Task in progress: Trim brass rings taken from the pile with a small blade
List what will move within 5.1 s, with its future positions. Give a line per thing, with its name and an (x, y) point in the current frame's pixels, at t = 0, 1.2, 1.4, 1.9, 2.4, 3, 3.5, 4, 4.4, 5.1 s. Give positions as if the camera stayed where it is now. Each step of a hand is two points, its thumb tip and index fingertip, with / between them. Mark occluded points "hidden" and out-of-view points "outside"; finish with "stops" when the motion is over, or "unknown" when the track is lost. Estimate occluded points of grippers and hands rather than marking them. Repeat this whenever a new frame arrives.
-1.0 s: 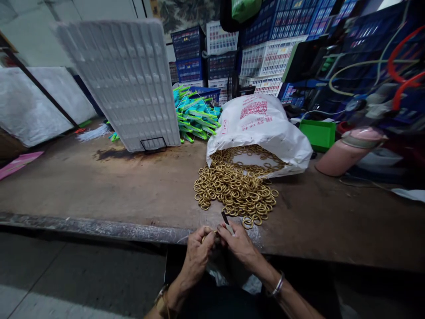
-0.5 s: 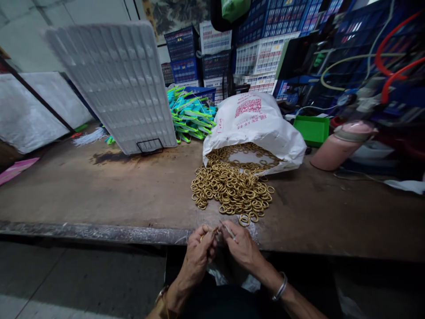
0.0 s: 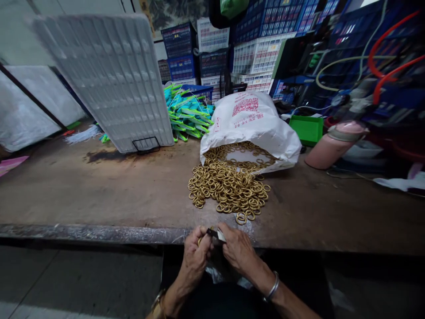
small trimming blade: (217, 234) (226, 226) (226, 222) (227, 220) (221, 230) (218, 217) (222, 207) (232, 206) (225, 209) (223, 206)
brass ring: (209, 234) (216, 225) (214, 226) (215, 228) (212, 229) hidden hidden hidden hidden hidden
small bunch of brass rings: hidden hidden hidden (209, 245) (205, 247) (200, 249) (197, 241) hidden hidden hidden
left hand: (212, 233)/(209, 241) (211, 223)/(214, 228) (213, 223)/(213, 232) (212, 225)/(215, 234) (211, 226)/(211, 237) (201, 230)/(207, 241) (199, 223)/(203, 224) (209, 208)/(209, 211) (212, 210)/(209, 215) (210, 212)/(209, 220)
right hand: (228, 245)/(218, 237) (221, 226)/(221, 227) (217, 221)/(220, 226) (218, 221)/(219, 226) (227, 241)/(218, 238) (230, 223)/(221, 214) (226, 211)/(221, 210) (220, 208)/(221, 213) (215, 208)/(217, 215) (215, 207)/(217, 213)

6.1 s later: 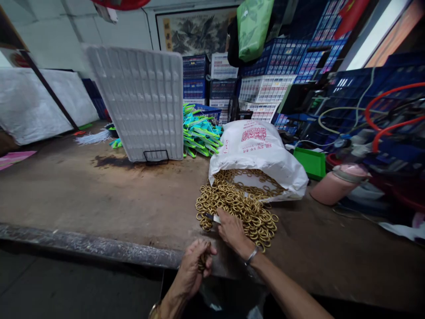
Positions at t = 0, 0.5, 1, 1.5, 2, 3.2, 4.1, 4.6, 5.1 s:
small trimming blade: (214, 218) (210, 218) (232, 235) (228, 235) (231, 233) (217, 245) (208, 222) (216, 232) (239, 236)
brass ring: hidden hidden (220, 237) (219, 241) (220, 242) (212, 246) hidden hidden hidden
small bunch of brass rings: (202, 263) (196, 256) hidden hidden hidden hidden hidden hidden hidden
left hand: (207, 240)/(208, 247) (200, 240)/(201, 240) (214, 237)/(213, 236) (219, 240)/(216, 244) (218, 241)/(215, 247) (214, 241)/(212, 247) unknown
right hand: (222, 225)/(217, 218) (219, 224)/(214, 219) (223, 233)/(226, 246) (221, 234)/(226, 245) (222, 231)/(224, 242) (229, 252)/(221, 247) (219, 228)/(213, 217) (224, 245)/(214, 233) (231, 235)/(230, 239)

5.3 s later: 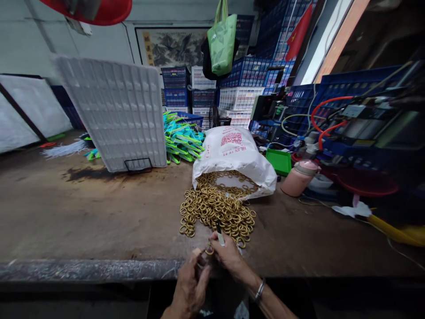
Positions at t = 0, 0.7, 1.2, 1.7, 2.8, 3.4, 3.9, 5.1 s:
small trimming blade: (220, 235) (215, 237) (213, 244) (204, 251) (196, 224) (206, 234) (204, 237) (199, 250)
brass ring: (209, 250) (205, 248) (203, 246) (195, 250) hidden hidden hidden hidden
brass ring: hidden hidden hidden hidden hidden (196, 243) (195, 246) (189, 248)
left hand: (207, 269)/(207, 253) (201, 247)/(202, 258) (198, 246)/(202, 254) (196, 246)/(197, 259) (185, 241)/(187, 240) (197, 242)/(197, 246) (194, 243)/(194, 256) (190, 246)/(190, 254)
right hand: (212, 240)/(212, 241) (206, 243)/(209, 248) (210, 246)/(208, 252) (213, 258)/(205, 254) (198, 229)/(195, 229) (198, 237)/(201, 252) (195, 242)/(198, 246) (210, 259)/(198, 253)

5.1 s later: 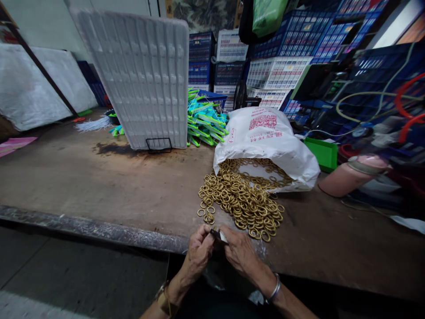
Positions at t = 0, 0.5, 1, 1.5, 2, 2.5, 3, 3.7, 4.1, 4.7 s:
small trimming blade: (220, 236) (221, 225) (211, 206) (223, 226) (231, 233) (233, 251) (229, 254) (211, 212) (212, 212) (233, 239)
brass ring: hidden hidden hidden (216, 227) (221, 242) (227, 253) (226, 258) hidden hidden hidden
small bunch of brass rings: hidden hidden (200, 252) hidden hidden hidden hidden (202, 269) (200, 257) hidden
left hand: (215, 233)/(213, 239) (217, 239)/(217, 248) (205, 231)/(207, 232) (214, 226)/(214, 228) (221, 242)/(222, 252) (228, 250)/(225, 260) (231, 254)/(227, 263) (206, 247)/(210, 247) (205, 237)/(204, 242) (224, 239)/(222, 248)
right hand: (231, 246)/(219, 238) (229, 233)/(222, 230) (216, 210)/(214, 206) (228, 230)/(221, 226) (223, 236)/(224, 243) (238, 259)/(231, 258) (241, 264)/(230, 255) (212, 215)/(213, 216) (214, 214)/(214, 214) (226, 238)/(226, 243)

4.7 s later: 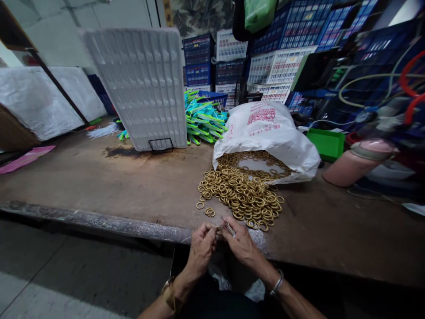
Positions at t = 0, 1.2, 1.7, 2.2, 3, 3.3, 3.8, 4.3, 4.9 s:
small trimming blade: (228, 228) (229, 237) (214, 206) (218, 206) (230, 222) (232, 229) (221, 228) (209, 208) (221, 224)
brass ring: (209, 211) (209, 211) hidden hidden (222, 229) (225, 230) (217, 230) hidden hidden
brass ring: (211, 214) (211, 214) (211, 214) (211, 214) (211, 214) (211, 214) (211, 214) (213, 220) (215, 228)
small bunch of brass rings: hidden hidden (203, 252) (199, 239) hidden hidden hidden (198, 240) hidden
left hand: (218, 226)/(217, 235) (227, 232)/(225, 243) (206, 231)/(209, 240) (202, 221)/(203, 226) (222, 228)/(222, 238) (224, 227)/(222, 237) (218, 230)/(217, 241) (201, 224)/(203, 226) (211, 223)/(212, 231)
right hand: (222, 226)/(222, 231) (239, 247)/(230, 240) (217, 211)/(216, 211) (215, 209)/(214, 212) (223, 224)/(223, 230) (232, 233)/(229, 237) (232, 236)/(225, 230) (214, 213)/(213, 211) (219, 226)/(218, 228)

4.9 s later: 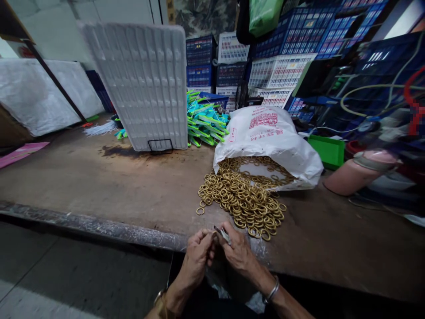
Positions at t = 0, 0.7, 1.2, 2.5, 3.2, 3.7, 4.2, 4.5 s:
small trimming blade: (222, 233) (240, 238) (225, 241) (214, 212) (213, 214) (225, 220) (231, 219) (224, 236)
brass ring: (215, 236) (224, 240) (217, 240) hidden hidden hidden hidden hidden
brass ring: (201, 211) (201, 211) (201, 211) (201, 211) (206, 219) (214, 229) (220, 230) (220, 234)
left hand: (213, 232)/(214, 240) (225, 240)/(223, 249) (222, 243)/(219, 253) (190, 229)/(191, 234) (194, 226)/(194, 226) (215, 227)/(216, 235) (218, 230)/(218, 239) (223, 230)/(220, 241)
right hand: (221, 234)/(219, 237) (233, 238)/(233, 246) (235, 251)/(226, 243) (217, 216)/(213, 213) (210, 215)/(210, 218) (216, 222)/(218, 227) (223, 223)/(223, 229) (233, 245)/(226, 244)

